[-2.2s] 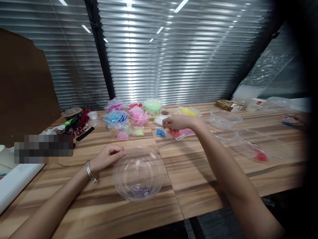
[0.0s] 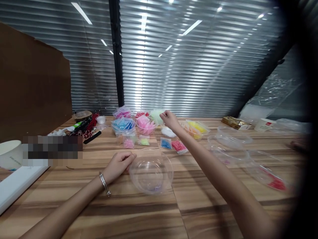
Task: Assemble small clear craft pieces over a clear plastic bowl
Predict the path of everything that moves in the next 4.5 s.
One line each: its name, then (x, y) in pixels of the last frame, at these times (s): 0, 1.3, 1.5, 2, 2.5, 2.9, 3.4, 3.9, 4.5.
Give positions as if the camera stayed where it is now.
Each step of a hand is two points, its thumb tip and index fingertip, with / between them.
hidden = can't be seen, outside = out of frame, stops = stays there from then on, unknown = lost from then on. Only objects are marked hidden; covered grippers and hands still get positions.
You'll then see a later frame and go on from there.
clear plastic bowl with purple beads: (151, 171) (152, 165) stops
small clear zip bag: (158, 118) (149, 198) (150, 203) (154, 214) (152, 221) (153, 225) (151, 220) (145, 215) (135, 209)
right hand: (163, 114)/(164, 118) (159, 225)/(154, 212) (156, 224)/(154, 226) outside/(154, 238) outside outside outside (151, 219)/(151, 217) (149, 217)/(141, 213)

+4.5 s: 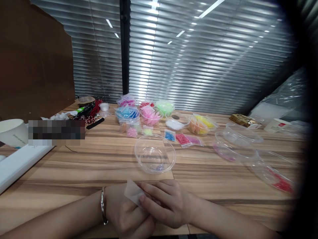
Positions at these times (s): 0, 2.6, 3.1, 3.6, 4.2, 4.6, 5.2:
clear plastic bowl with purple beads: (155, 155) (155, 155) (155, 155) (155, 155) (155, 155) (156, 158) (152, 175)
small clear zip bag: (136, 195) hidden hidden (158, 213) (143, 163) (131, 155) (132, 150)
left hand: (151, 213)/(142, 215) (164, 219)/(175, 217) (162, 227)/(174, 222) (165, 227)/(168, 225) (145, 172)/(145, 163) (136, 159)/(130, 141) (138, 157)/(131, 137)

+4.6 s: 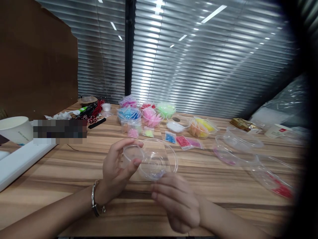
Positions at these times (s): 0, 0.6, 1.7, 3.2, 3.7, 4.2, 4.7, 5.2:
clear plastic bowl with purple beads: (157, 159) (152, 175) (153, 197) stops
small clear zip bag: (133, 155) (134, 150) (150, 165) stops
left hand: (138, 159)/(132, 141) (140, 157)/(134, 137) (158, 170)/(159, 158) (159, 178)/(162, 156) stops
right hand: (169, 207)/(153, 197) (168, 179)/(162, 183) (143, 195)/(135, 205) (160, 160)/(152, 160) (160, 162)/(150, 159) (159, 162)/(149, 160) (160, 163)/(148, 162) (159, 163)/(146, 163)

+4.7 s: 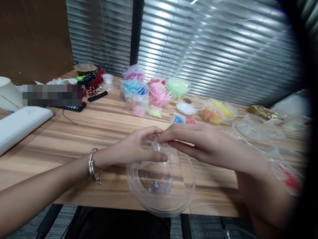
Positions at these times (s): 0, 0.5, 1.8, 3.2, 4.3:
left hand: (170, 160)/(171, 141) (171, 160)/(172, 140) (170, 150)/(171, 142) (171, 153)/(171, 139) (170, 165)/(171, 140)
right hand: (173, 146)/(157, 144) (171, 146)/(154, 144) (157, 184)/(153, 189) (171, 179)/(171, 183) (172, 150)/(168, 150)

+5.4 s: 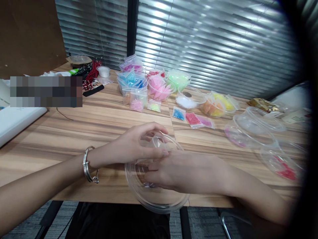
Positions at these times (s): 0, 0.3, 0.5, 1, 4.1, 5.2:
left hand: (169, 155)/(170, 136) (170, 155)/(170, 135) (168, 152)/(168, 133) (167, 156)/(169, 133) (166, 148)/(167, 135) (168, 148)/(168, 134)
right hand: (157, 179)/(151, 185) (160, 176)/(157, 184) (175, 171)/(175, 180) (171, 146)/(167, 153) (152, 153)/(139, 156) (171, 138)/(166, 138)

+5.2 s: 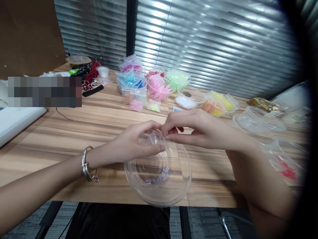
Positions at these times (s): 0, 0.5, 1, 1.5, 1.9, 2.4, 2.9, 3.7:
right hand: (170, 138)/(165, 138) (167, 137)/(162, 138) (173, 150)/(165, 151) unknown

